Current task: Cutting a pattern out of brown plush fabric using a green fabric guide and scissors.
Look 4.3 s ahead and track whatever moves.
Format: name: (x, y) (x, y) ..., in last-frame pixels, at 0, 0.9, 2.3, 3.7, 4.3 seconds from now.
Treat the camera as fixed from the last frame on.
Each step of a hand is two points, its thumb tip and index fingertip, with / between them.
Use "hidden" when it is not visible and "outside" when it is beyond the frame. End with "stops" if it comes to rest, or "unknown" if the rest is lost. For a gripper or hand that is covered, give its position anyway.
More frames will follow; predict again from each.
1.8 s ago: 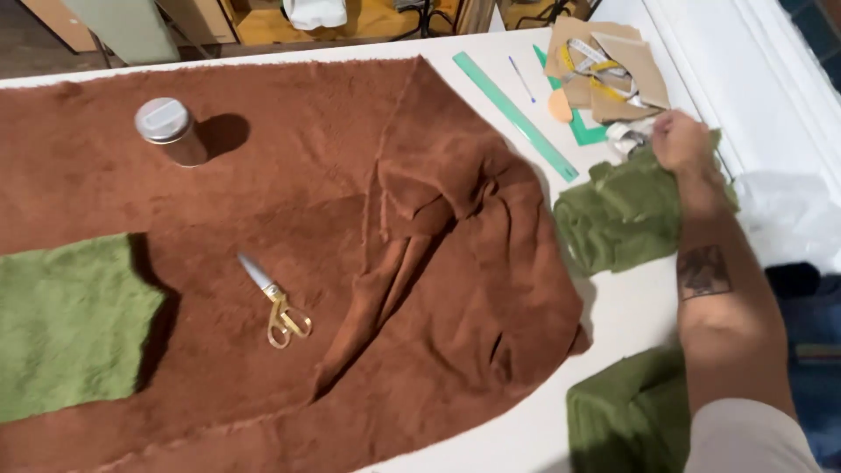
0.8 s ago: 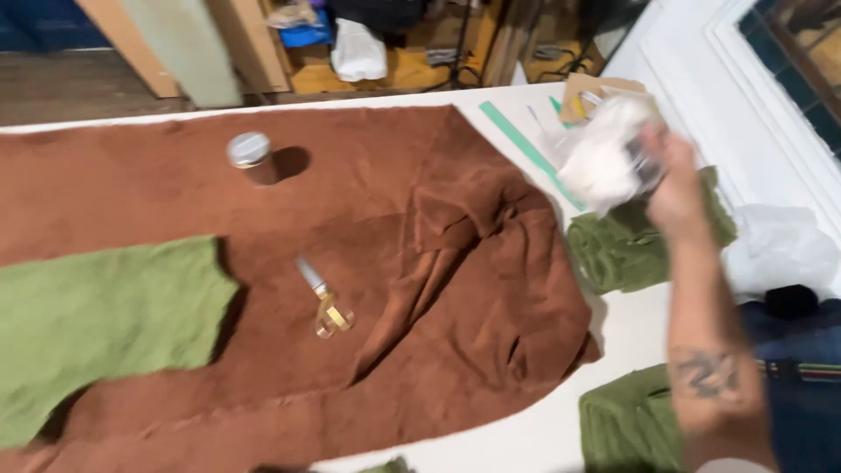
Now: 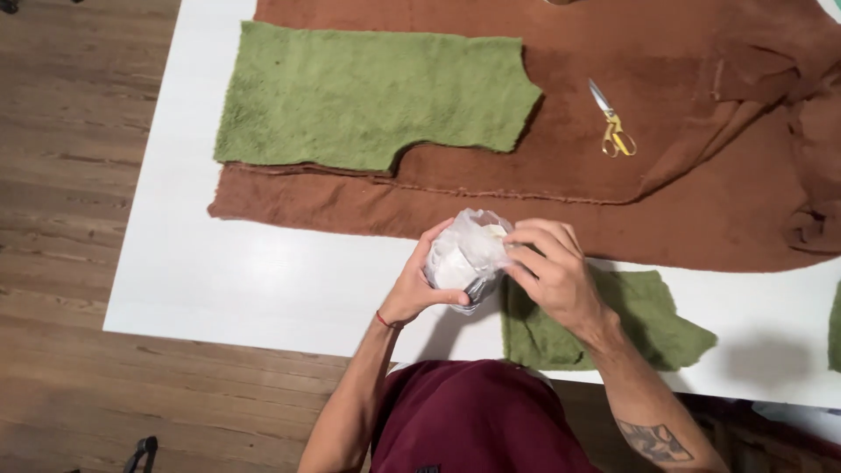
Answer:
clear plastic bag with white contents: (467, 256) (425, 283) (394, 299) stops
dark zipper: hidden (431, 294) (485, 197) (489, 184) (499, 189)
left hand: (471, 301)/(452, 220) (400, 297)/(398, 267) (463, 203)/(451, 186) (432, 180)/(427, 176) (452, 191)/(459, 188)
right hand: (507, 268)/(508, 254) (445, 285)/(445, 266) (498, 197)/(509, 190) (531, 203)/(540, 178) (534, 172)/(543, 162)

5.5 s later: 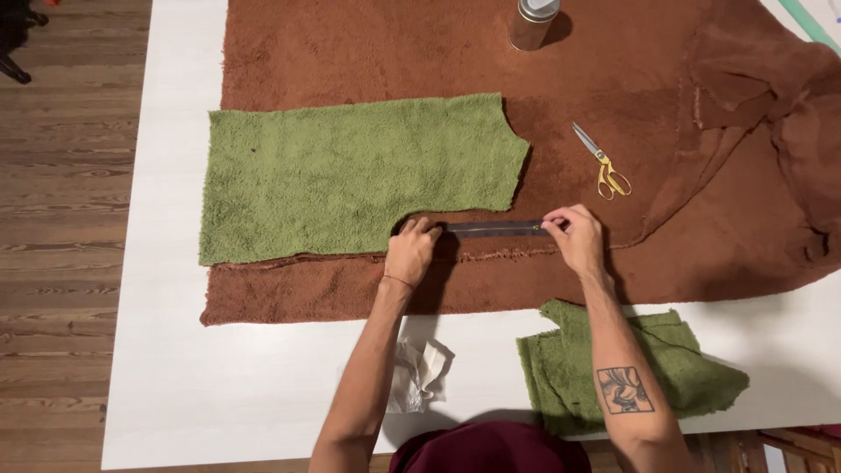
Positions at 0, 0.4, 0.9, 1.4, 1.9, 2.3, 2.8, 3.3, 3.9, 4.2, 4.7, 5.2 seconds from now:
clear plastic bag with white contents: (418, 374) (418, 374) (418, 374) (418, 374) (378, 366) (358, 372) (373, 362) (401, 372) (584, 361) (815, 297) outside outside
dark zipper: (489, 229) (487, 231) (481, 198) (473, 272) (433, 357) (397, 349) (359, 362) (385, 349) hidden hidden hidden hidden
left hand: (428, 237)/(438, 227) (434, 239)/(438, 222) (441, 232)/(437, 226) (462, 325)/(451, 296) (405, 381)/(397, 376) (406, 396)/(403, 391) (355, 395)/(361, 388) (395, 384)/(402, 380) (542, 334)/(547, 330) (812, 339)/(810, 335) outside (821, 254)/(797, 237)
right hand: (547, 226)/(550, 217) (535, 237)/(542, 220) (527, 217)/(531, 205) (481, 283)/(491, 279) (447, 373)/(451, 369) (407, 370)/(398, 371) (401, 381)/(388, 373) (405, 371)/(401, 351) (576, 349)/(577, 328) (790, 308)/(803, 290) outside outside

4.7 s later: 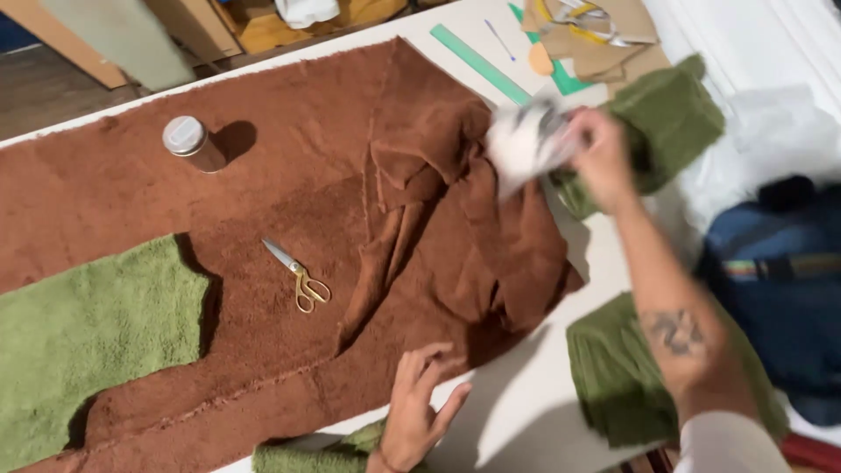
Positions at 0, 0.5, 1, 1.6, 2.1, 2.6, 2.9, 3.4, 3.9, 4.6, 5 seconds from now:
clear plastic bag with white contents: (530, 142) (591, 52) hidden hidden hidden hidden hidden hidden hidden hidden hidden
green pattern piece layered on brown plush cutout: (92, 335) (92, 335) (92, 335) (92, 335) (129, 339) (172, 355) (162, 358) (158, 359) (129, 358) outside outside
left hand: (466, 386)/(451, 361) (438, 384)/(419, 368) (300, 464)/(285, 449) outside outside outside outside outside outside outside outside
right hand: (562, 141)/(566, 141) (578, 91)/(589, 69) unknown

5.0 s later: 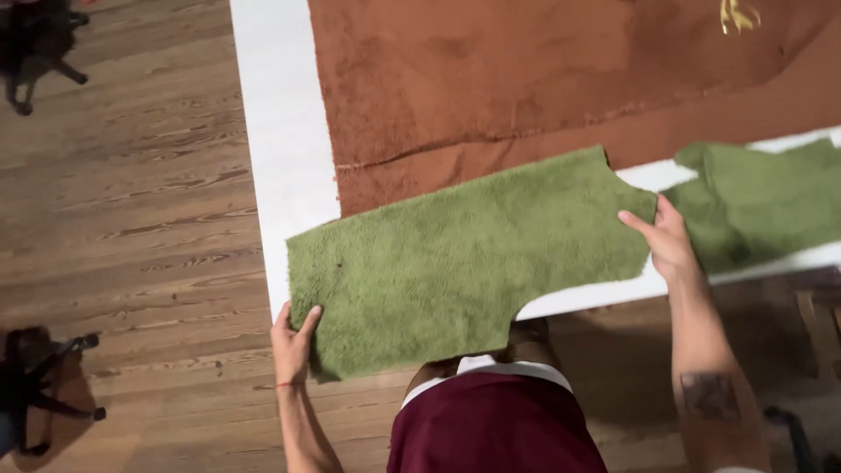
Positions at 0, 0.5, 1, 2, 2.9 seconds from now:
green pattern piece layered on brown plush cutout: (467, 260) (457, 279) (374, 333) (354, 345) (356, 355)
left hand: (317, 308)/(311, 295) (325, 331)/(321, 319) (324, 346)/(324, 333) (306, 355)/(297, 338) (305, 360)/(304, 339)
right hand: (625, 213)/(636, 189) (605, 227)/(614, 206) (371, 330)/(379, 287) (448, 396)/(450, 363) (443, 400)/(464, 373)

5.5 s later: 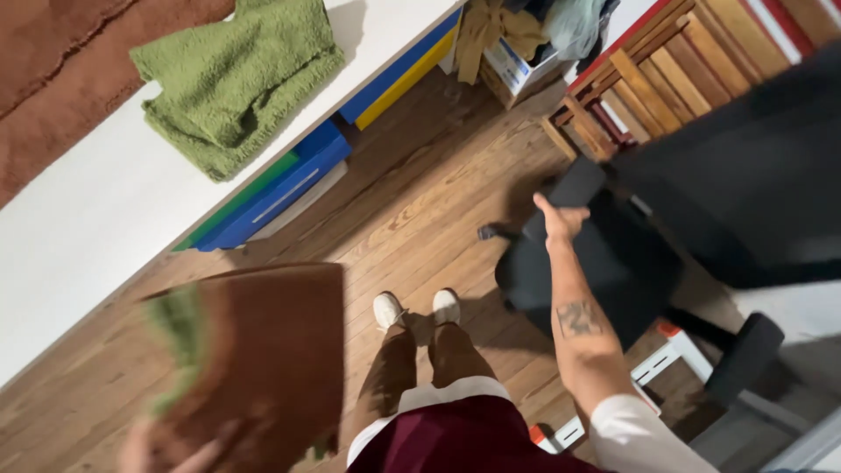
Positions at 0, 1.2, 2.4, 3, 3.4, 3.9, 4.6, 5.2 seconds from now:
green pattern piece layered on brown plush cutout: (250, 361) (517, 282) (614, 181) hidden hidden hidden hidden hidden
irregular green plush piece: (243, 66) (243, 66) (243, 66) (279, 209) (286, 216) (259, 192) (375, 98) (365, 102)
folded rectangular green plush piece: (204, 138) (204, 138) (204, 138) (204, 138) (204, 138) (204, 138) (310, 234) (242, 354)
left hand: (234, 461)/(208, 405) (483, 313)/(462, 316) (395, 305)/(393, 304) (272, 276)/(251, 238) (257, 237)/(238, 224) (247, 185)/(234, 173) (310, 294)/(277, 282) (227, 411)/(183, 410)
right hand: (537, 193)/(580, 204) (565, 263)/(558, 252) (530, 195)/(535, 191) (314, 248)/(293, 232) (277, 158)/(276, 155) (271, 204)/(219, 143) (363, 91)/(348, 66) (375, 85)/(368, 15)

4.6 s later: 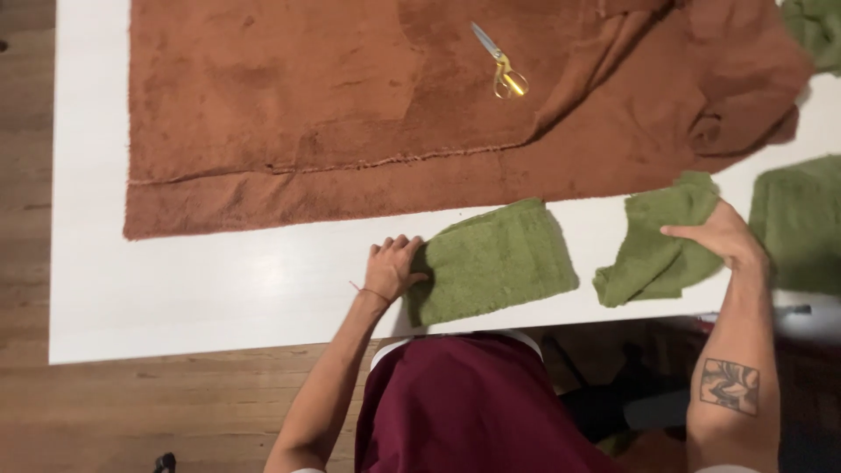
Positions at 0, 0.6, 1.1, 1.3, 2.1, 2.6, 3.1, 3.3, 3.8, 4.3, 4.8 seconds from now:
irregular green plush piece: (661, 243) (644, 227) (644, 227) (644, 227) (644, 227) (644, 227) (644, 227) (644, 227) (644, 227) (644, 227) hidden
folded rectangular green plush piece: (493, 263) (351, 274) (380, 235) stops
left hand: (424, 278)/(418, 241) (285, 278)/(263, 239) (239, 168)/(217, 147) (230, 159)/(204, 137) (231, 154)/(209, 132) (175, 157)/(172, 149) (164, 166)/(151, 147) (164, 167)/(147, 148) (222, 120)/(212, 107) (299, 55)/(275, 34) outside
right hand: (663, 230)/(675, 194) (664, 223)/(739, 182) (477, 164)/(501, 132) (464, 155)/(496, 123) (459, 159)/(488, 122) (468, 157)/(495, 125) (467, 162)/(495, 130) (464, 157)/(494, 123) (494, 92)/(511, 81) (603, 30)/(617, 20) outside

